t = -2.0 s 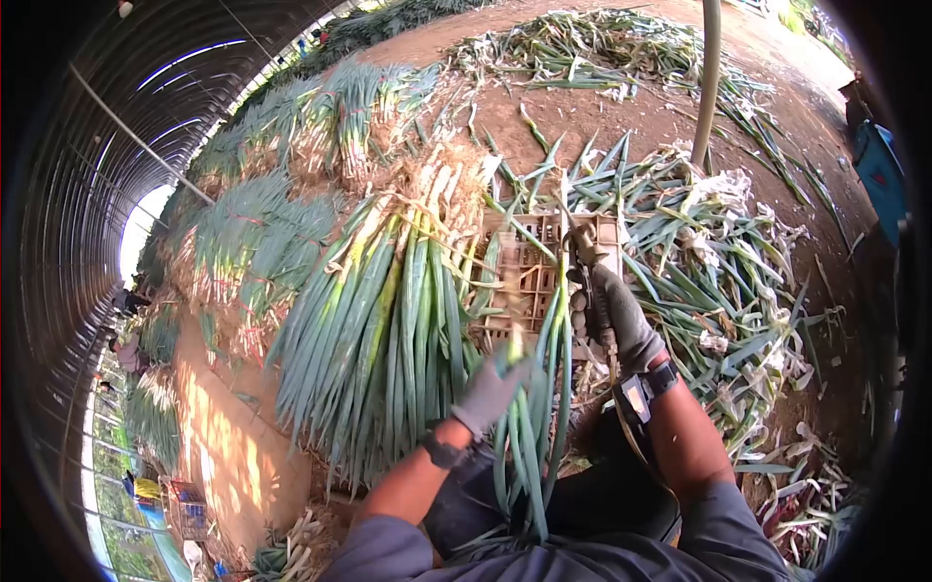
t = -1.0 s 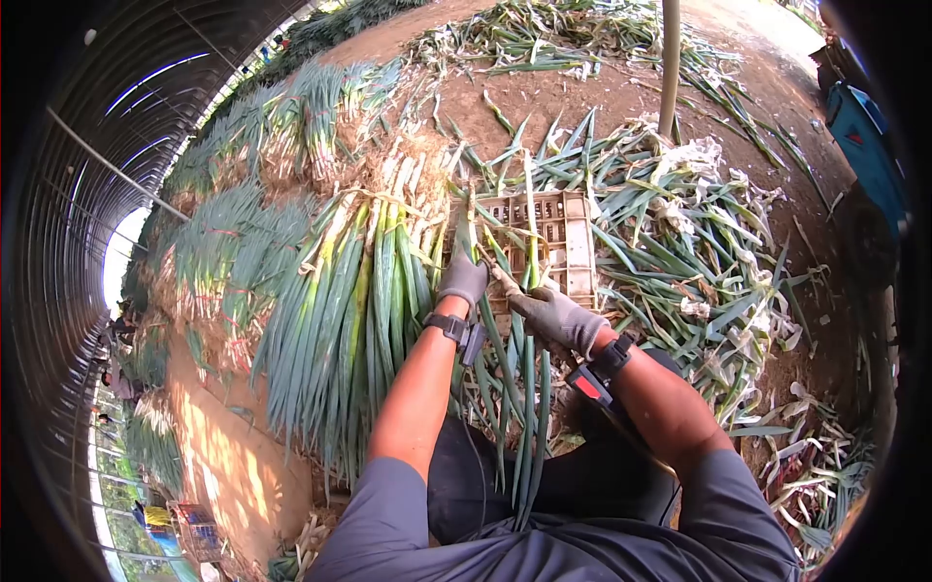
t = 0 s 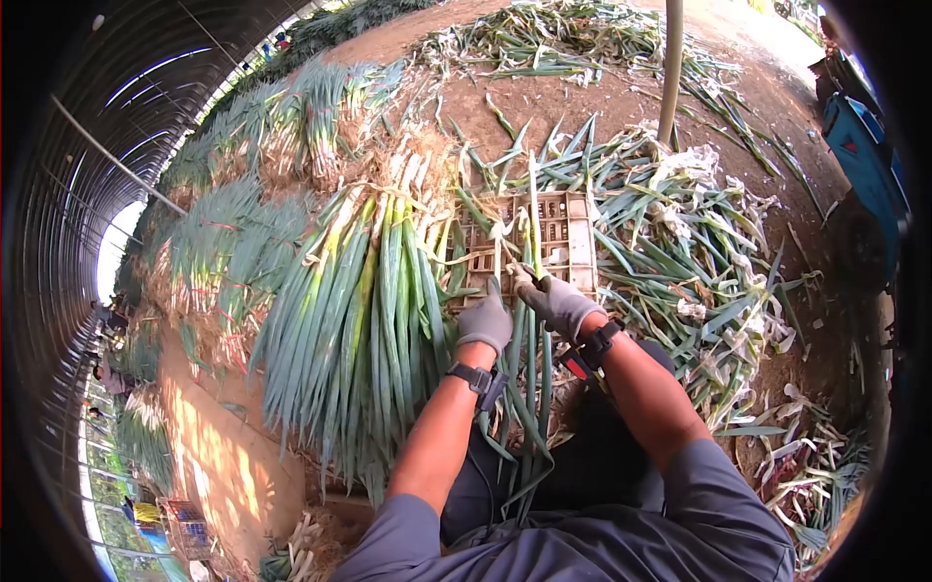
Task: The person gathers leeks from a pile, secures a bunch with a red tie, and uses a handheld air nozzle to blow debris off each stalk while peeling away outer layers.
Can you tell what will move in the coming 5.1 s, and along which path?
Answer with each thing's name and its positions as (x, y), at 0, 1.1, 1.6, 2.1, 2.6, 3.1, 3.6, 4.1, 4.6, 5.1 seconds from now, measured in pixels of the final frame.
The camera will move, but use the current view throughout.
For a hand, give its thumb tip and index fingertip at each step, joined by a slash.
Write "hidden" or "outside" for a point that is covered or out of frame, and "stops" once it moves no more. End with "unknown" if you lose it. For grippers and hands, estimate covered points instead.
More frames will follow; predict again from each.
handheld air nozzle: (520, 276) (517, 268) (519, 274) (575, 239) (559, 264) (532, 253) (509, 260) (531, 242) (519, 283) (521, 279)
slender leek: (498, 342) (498, 349) (519, 354) (553, 287) (553, 296) (533, 294) stops
long leafy leek: hidden hidden hidden hidden hidden hidden (355, 297) (455, 283) (481, 315) (478, 312)
left hand: (505, 309)/(487, 281) (498, 311)/(477, 285) (508, 311)/(485, 287) (525, 248)/(502, 221) (551, 273)/(534, 268) (434, 256)/(423, 242) (369, 278)/(353, 267) (470, 231)/(459, 212) (484, 277)/(480, 263) (484, 269)/(468, 248)
right hand: (520, 282)/(525, 284) (513, 275)/(520, 274) (519, 279)/(525, 272) (575, 249)/(577, 270) (562, 269)/(568, 286) (546, 266)/(548, 287) (520, 269)/(529, 295) (543, 256)/(544, 280) (522, 289)/(542, 312) (523, 285)/(534, 297)

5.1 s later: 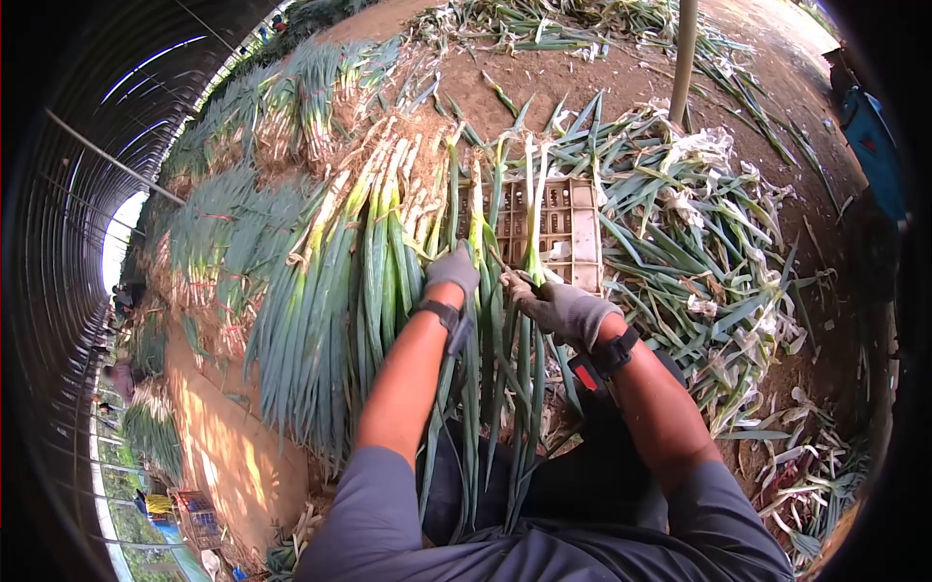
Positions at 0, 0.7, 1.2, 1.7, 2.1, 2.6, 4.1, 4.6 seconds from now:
handheld air nozzle: (515, 284) (508, 267) (502, 259) (488, 250) (496, 267) (503, 277) (574, 233) (566, 234)
long leafy leek: (472, 313) (474, 308) (468, 317) (463, 329) (459, 342) (472, 337) (508, 283) (528, 287)
left hand: (477, 266)/(461, 242) (490, 236)/(475, 229) (478, 258)/(475, 253) (479, 284)/(466, 271) (458, 275)/(475, 272) (472, 292)/(474, 279) (511, 204)/(507, 206) (541, 233)/(534, 223)
right hand: (517, 293)/(530, 303) (505, 271)/(514, 278) (501, 272)/(513, 273) (504, 257)/(508, 275) (511, 270)/(516, 292) (507, 289)/(516, 298) (574, 233)/(573, 272) (567, 236)/(568, 270)

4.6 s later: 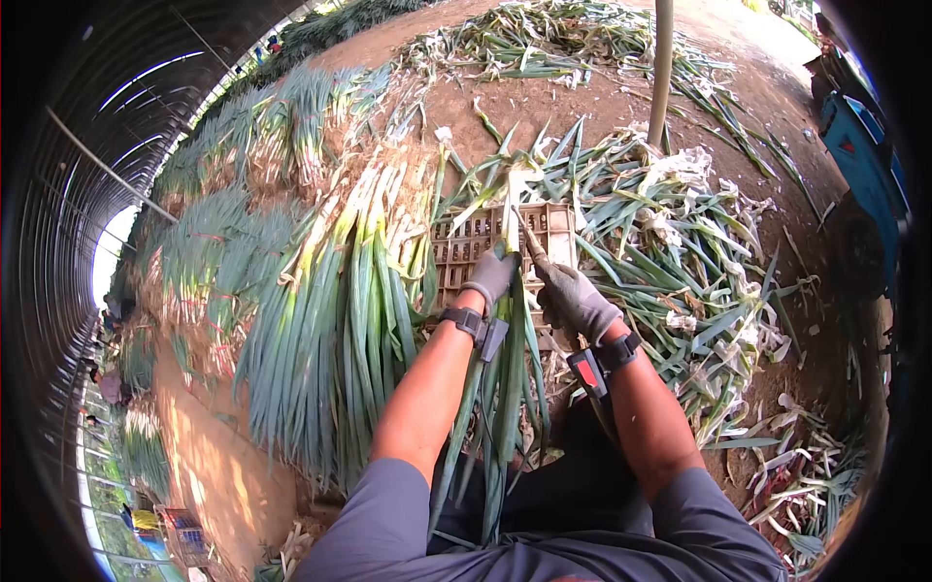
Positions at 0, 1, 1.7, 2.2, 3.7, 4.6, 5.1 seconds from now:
handheld air nozzle: (537, 255) (498, 251) (480, 255) (482, 241) (496, 299) (491, 281) (474, 291)
long leafy leek: (505, 306) (498, 324) (498, 324) (498, 324) hidden hidden hidden
thin leek: hidden (305, 295) (303, 274) (356, 243) (437, 307) (448, 335) (448, 375)
left hand: (518, 255)/(512, 246) (335, 269)/(320, 261) (340, 259)/(324, 248) (365, 215)/(349, 194) (424, 235)/(442, 243) (463, 304)/(467, 297) (466, 364)/(463, 345)
right hand: (538, 256)/(541, 288) (511, 266)/(506, 283) (489, 272)/(495, 301) (497, 265)/(491, 290) (496, 305)/(514, 321) (490, 291)/(507, 311) (472, 297)/(484, 309)

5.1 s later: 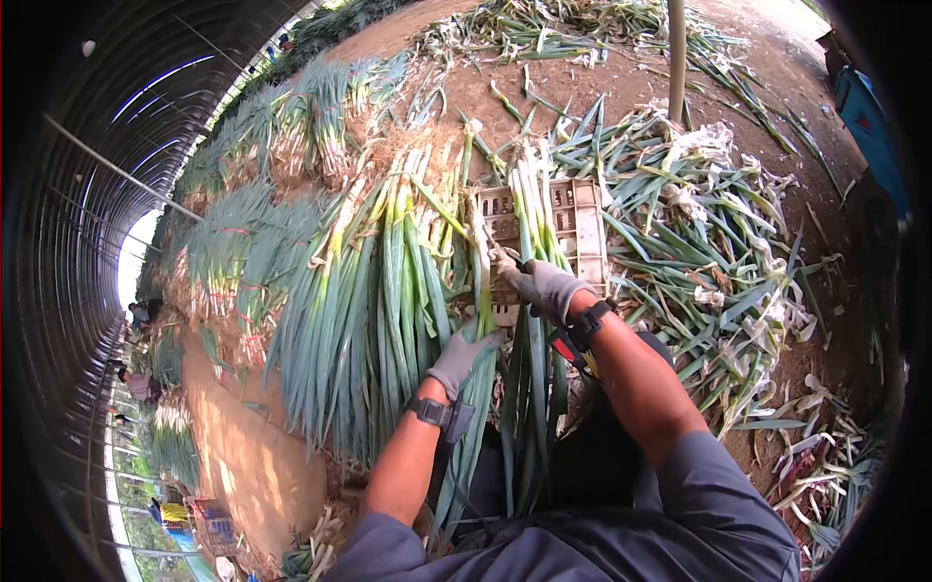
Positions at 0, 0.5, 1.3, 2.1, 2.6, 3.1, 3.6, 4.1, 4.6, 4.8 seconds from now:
handheld air nozzle: (504, 263) (487, 280) (533, 247) (572, 238) (551, 234) (519, 244) (508, 243) (511, 244) (529, 233) (536, 228)
thin leek: (481, 349) (458, 382) (475, 315) (544, 286) (532, 292) (532, 292) (532, 292) (532, 292) hidden hidden
thick leek: hidden hidden hidden hidden hidden (322, 295) (330, 292) (333, 272) (500, 260) (409, 276)
left hand: (498, 337)/(495, 319) (462, 374)/(478, 361) (489, 283)/(492, 255) (543, 249)/(528, 247) (455, 182)/(439, 179) (332, 269)/(319, 269) (346, 282)/(328, 268) (326, 236)/(328, 226) (488, 209)/(470, 198) (409, 223)/(395, 210)
right hand: (503, 269)/(515, 282) (482, 288)/(504, 302) (552, 263)/(556, 288) (576, 248)/(583, 277) (560, 255)/(566, 271) (529, 259)/(542, 281) (518, 264)/(530, 281) (521, 259)/(532, 283) (551, 259)/(549, 252) (545, 243)/(549, 263)

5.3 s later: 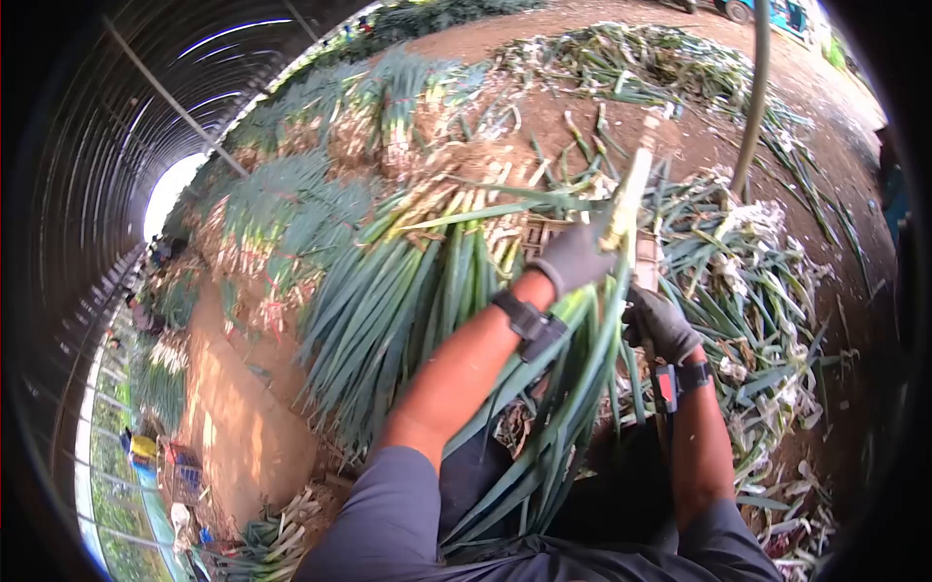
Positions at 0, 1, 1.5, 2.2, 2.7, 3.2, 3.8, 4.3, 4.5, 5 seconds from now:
handheld air nozzle: (604, 288) (585, 316) (578, 323) (580, 313) (577, 309) (583, 295) (562, 311) (580, 299) (634, 281) (688, 269)
thick leek: (585, 298) (539, 324) (538, 342) (538, 341) (538, 332) (531, 351) (523, 380) (531, 364) (580, 272) (592, 304)
left hand: (615, 260)/(602, 210) (552, 285)/(536, 245) (543, 312)/(540, 296) (545, 303)/(540, 295) (547, 299)/(531, 271) (544, 331)/(535, 300) (534, 368)/(528, 336) (546, 341)/(528, 299) (589, 227)/(562, 184) (606, 252)/(592, 226)
right hand: (633, 286)/(625, 308) (589, 326)/(598, 353) (576, 330)/(591, 358) (577, 316)/(588, 350) (575, 310)/(582, 338) (584, 299)/(585, 298) (562, 311)/(562, 307) (586, 305)/(587, 334) (635, 284)/(622, 316) (685, 273)/(667, 296)

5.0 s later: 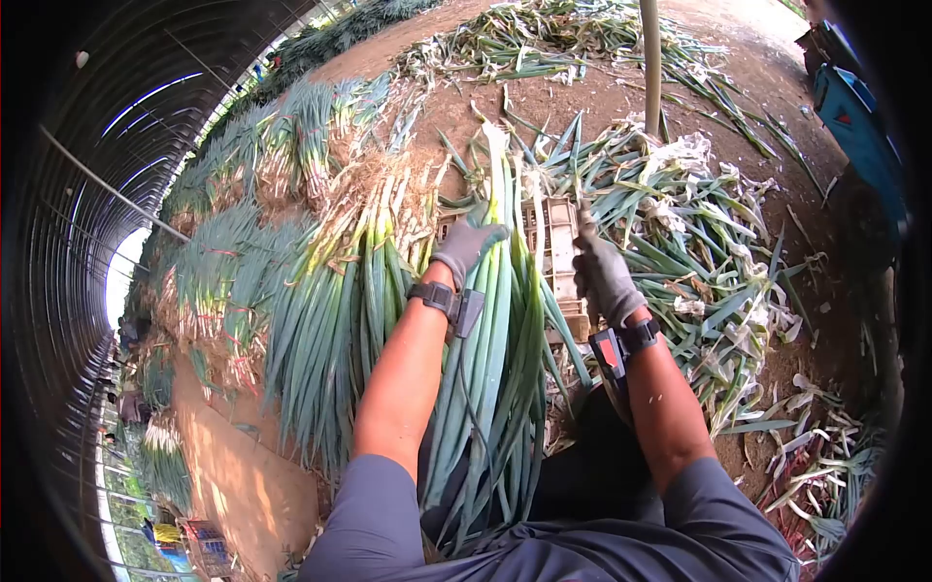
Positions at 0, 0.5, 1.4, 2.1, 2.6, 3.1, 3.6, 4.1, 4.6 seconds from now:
handheld air nozzle: (585, 223) (533, 253) (488, 253) (496, 246) (491, 238) (475, 272) (482, 262) (465, 277) (457, 280)
thick leek: (494, 284) (501, 307) stops
long leafy leek: hidden hidden (414, 300) (394, 234) (356, 199) (432, 288) (439, 310) (438, 341) (427, 345)
left hand: (502, 230)/(487, 208) (458, 260)/(451, 251) (432, 273)/(410, 252) (412, 178)/(394, 152) (393, 154)/(365, 128) (442, 244)/(419, 210) (454, 269)/(434, 242) (449, 307)/(431, 281) (433, 310)/(422, 286)
right hand: (582, 228)/(572, 255) (538, 256)/(539, 280) (495, 262)/(498, 283) (507, 256)/(507, 279) (502, 254)/(492, 272) (479, 285)/(494, 308) (484, 274)/(501, 297) (464, 285)/(478, 302) (456, 288)/(466, 305)

